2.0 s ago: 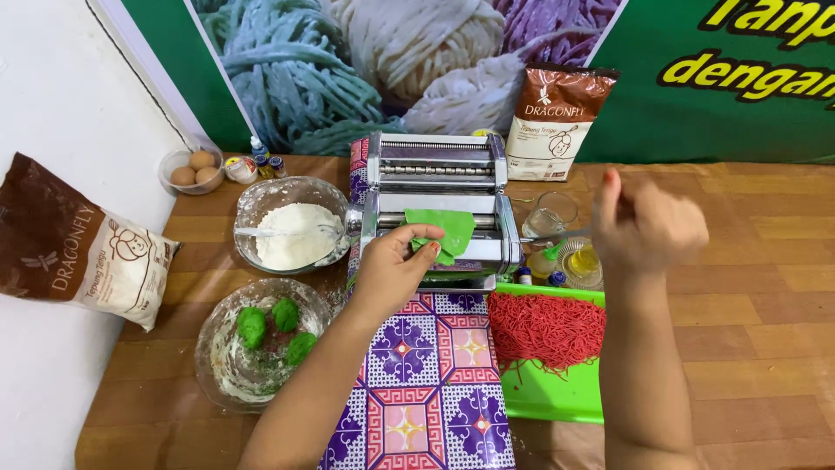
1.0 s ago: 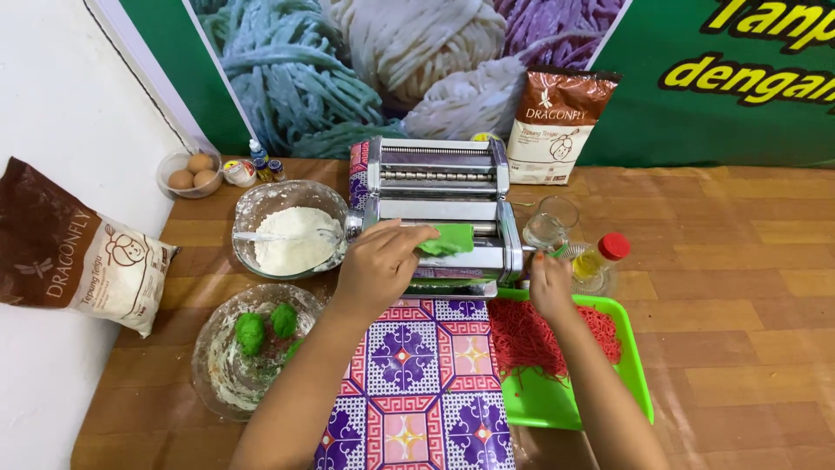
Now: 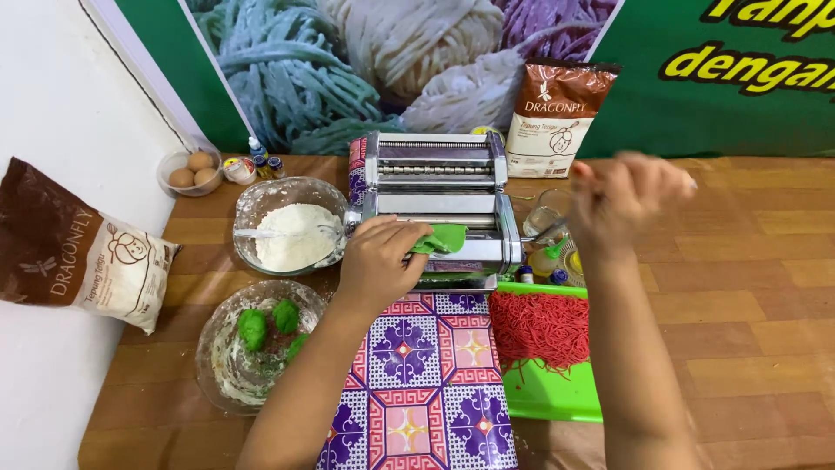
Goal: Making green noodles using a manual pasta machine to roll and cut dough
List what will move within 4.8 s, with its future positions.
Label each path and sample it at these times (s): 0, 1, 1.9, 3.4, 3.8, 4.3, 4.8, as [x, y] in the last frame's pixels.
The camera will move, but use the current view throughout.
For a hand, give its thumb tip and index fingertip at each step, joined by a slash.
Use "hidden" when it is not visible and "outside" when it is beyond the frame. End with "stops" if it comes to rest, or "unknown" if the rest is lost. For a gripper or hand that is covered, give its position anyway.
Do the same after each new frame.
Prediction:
green dough sheet: [442, 239] [440, 229] [432, 279] [432, 279] [432, 279] [432, 279] [429, 302]
metal crank handle: [555, 230] [541, 270] [542, 214] [540, 253] [542, 258] stops
left hand: [418, 247]/[431, 231] [430, 231]/[434, 216] [384, 223]/[364, 180] [387, 227]/[368, 184] [402, 282]/[372, 273] [397, 277]/[392, 281] [420, 343]/[418, 338]
right hand: [582, 165]/[591, 180] [545, 304]/[558, 329] [536, 163]/[551, 155] [550, 255]/[519, 267] [521, 275]/[538, 267] [430, 339]/[420, 334] [452, 305]/[444, 307]

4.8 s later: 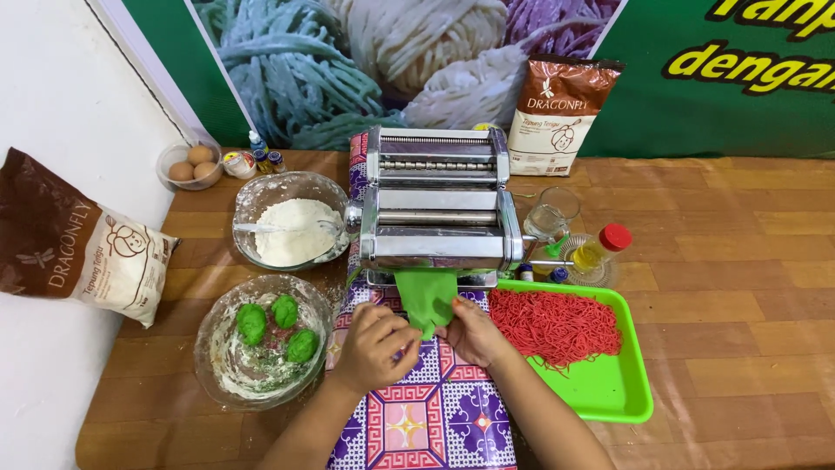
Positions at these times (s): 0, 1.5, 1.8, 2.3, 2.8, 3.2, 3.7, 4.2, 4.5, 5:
green dough sheet: [427, 298] [422, 338] [421, 343] [420, 349] [421, 358] [422, 357] [419, 304] stops
metal crank handle: [540, 260] [540, 260] [540, 260] [540, 260] [540, 260] [540, 260] [538, 253] [536, 247] [538, 267] [556, 235]
left hand: [417, 339]/[415, 334] [414, 321]/[417, 311] [421, 330]/[425, 323] [420, 350]/[419, 337] [404, 373]/[426, 354] [422, 352]/[433, 356] [419, 275]/[430, 291] [420, 258]/[433, 273] [421, 258]/[432, 276] [433, 266]/[441, 271]
right hand: [450, 301]/[442, 304] [452, 318]/[433, 299] [448, 316]/[438, 297] [450, 302]/[438, 295] [449, 307]/[451, 304] [455, 313]/[450, 303] [478, 248]/[470, 212] [535, 258]/[532, 255] [531, 305]/[550, 315] [576, 205]/[624, 200]

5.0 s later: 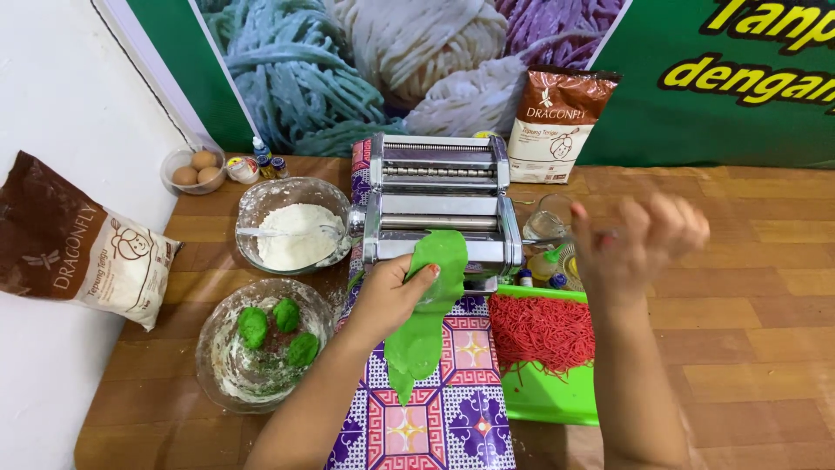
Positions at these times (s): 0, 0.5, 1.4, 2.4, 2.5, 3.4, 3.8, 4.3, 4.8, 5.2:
green dough sheet: [425, 308] [419, 299] [428, 281] stops
metal crank handle: [555, 239] [534, 249] [563, 192] [549, 236] [546, 223] [548, 236] [536, 251] [566, 239] [536, 263] [566, 255]
left hand: [434, 269]/[442, 274] [413, 241]/[395, 234] [383, 199]/[364, 160] stops
right hand: [575, 210]/[621, 205] [540, 251]/[532, 277] [526, 191]/[552, 186] [587, 177]/[589, 175] [546, 173]/[558, 152] [585, 180]/[584, 171] [532, 283]/[534, 289] [592, 196]/[617, 219] [523, 297]/[537, 295] [600, 233]/[627, 280]

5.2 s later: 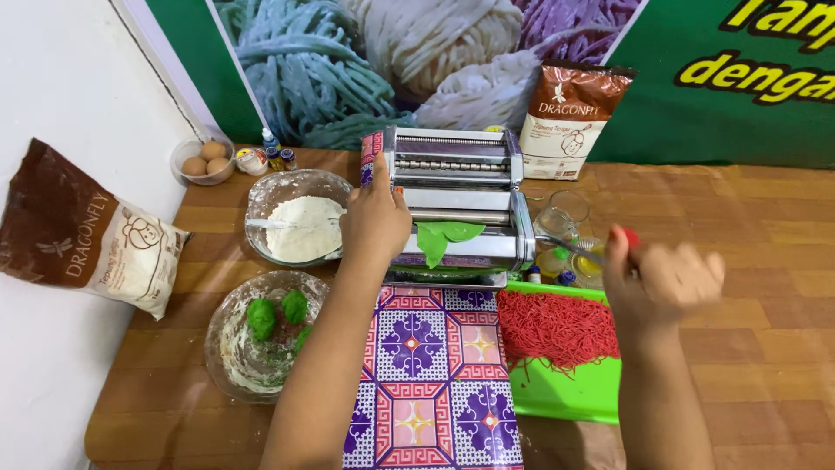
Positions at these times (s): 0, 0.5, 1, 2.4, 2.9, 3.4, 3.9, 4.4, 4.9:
green dough sheet: [444, 239] [444, 239] [444, 239] [444, 239] [434, 273] [450, 298] [456, 322] [441, 350] [443, 360]
metal crank handle: [581, 252] [546, 242] [546, 263] [570, 264] stops
left hand: [395, 194]/[378, 153] [392, 193]/[376, 157] [394, 192]/[377, 156] [408, 284]/[389, 273] [409, 296]/[407, 288] [390, 293]/[388, 317] [411, 340]/[416, 330] [414, 316]/[423, 309] [419, 382]/[428, 354]
right hand: [616, 231]/[643, 278] [551, 249]/[548, 248] [519, 301]/[539, 285] [484, 309]/[503, 287] [452, 280]/[448, 277] [436, 340]/[433, 335] [459, 328]/[422, 312] [433, 356]/[420, 335] [442, 324]/[439, 314]

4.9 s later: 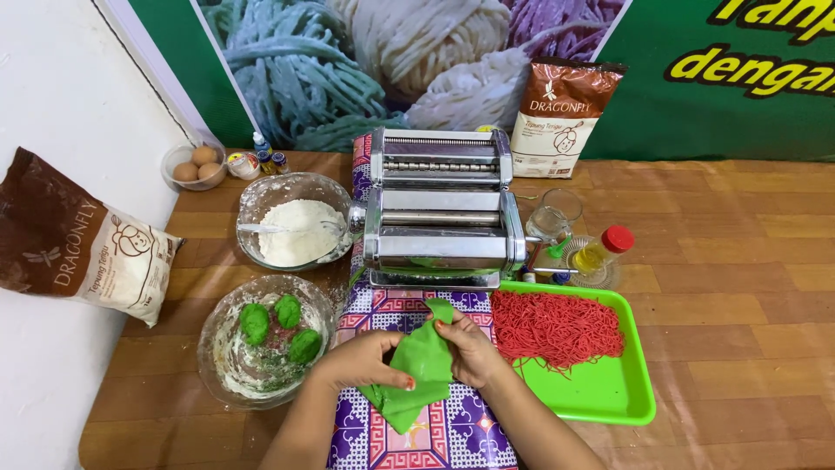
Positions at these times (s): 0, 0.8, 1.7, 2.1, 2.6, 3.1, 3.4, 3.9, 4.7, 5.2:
green dough sheet: [416, 369] [425, 346] [445, 233] [445, 234] [442, 231] [439, 226] [438, 230] stops
metal crank handle: [540, 266] [540, 266] [540, 266] [540, 266] [540, 266] [540, 266] [540, 266] [540, 266] [540, 266] [539, 243]
left hand: [413, 386]/[422, 357] [416, 318]/[434, 306] [434, 160]/[440, 152] [431, 177]/[434, 157] [439, 174]/[444, 147] [430, 176]/[437, 158] [432, 184]/[435, 162] stops
right hand: [435, 326]/[432, 317] [464, 275]/[466, 254] [486, 253]/[492, 233] [495, 251]/[495, 232] [474, 136]/[474, 109] [454, 137]/[447, 114] [451, 144]/[440, 125] [454, 142]/[444, 136] [547, 198]/[529, 199] [528, 236]/[526, 246]

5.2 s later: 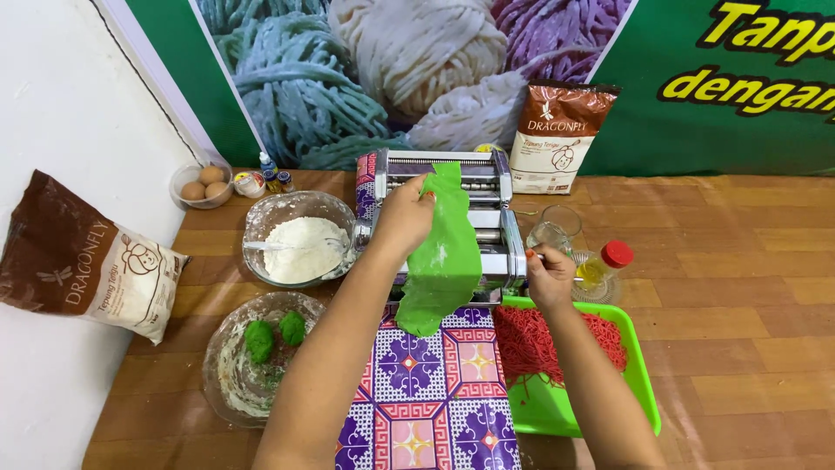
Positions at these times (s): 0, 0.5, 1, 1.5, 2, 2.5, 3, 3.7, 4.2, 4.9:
metal crank handle: [540, 261] [549, 207] [527, 176] [531, 194] [523, 190] [543, 190] [541, 142] [521, 178] [543, 198] [552, 162]
left hand: [436, 203]/[440, 183] [436, 204]/[437, 181] [436, 204]/[439, 182] [436, 206]/[439, 182] [432, 200]/[434, 180] [428, 181]/[430, 159] [423, 180]/[447, 136] [433, 173]/[449, 167] [407, 169]/[392, 173] [424, 179]/[415, 177]
right hand: [529, 252]/[527, 261] [576, 204]/[554, 233] [544, 168]/[524, 174] [534, 156]/[518, 174] [523, 204]/[514, 205] [558, 205]/[582, 226] [537, 133]/[555, 106] [512, 190]/[510, 195] [547, 225]/[570, 243] [563, 142]/[588, 163]

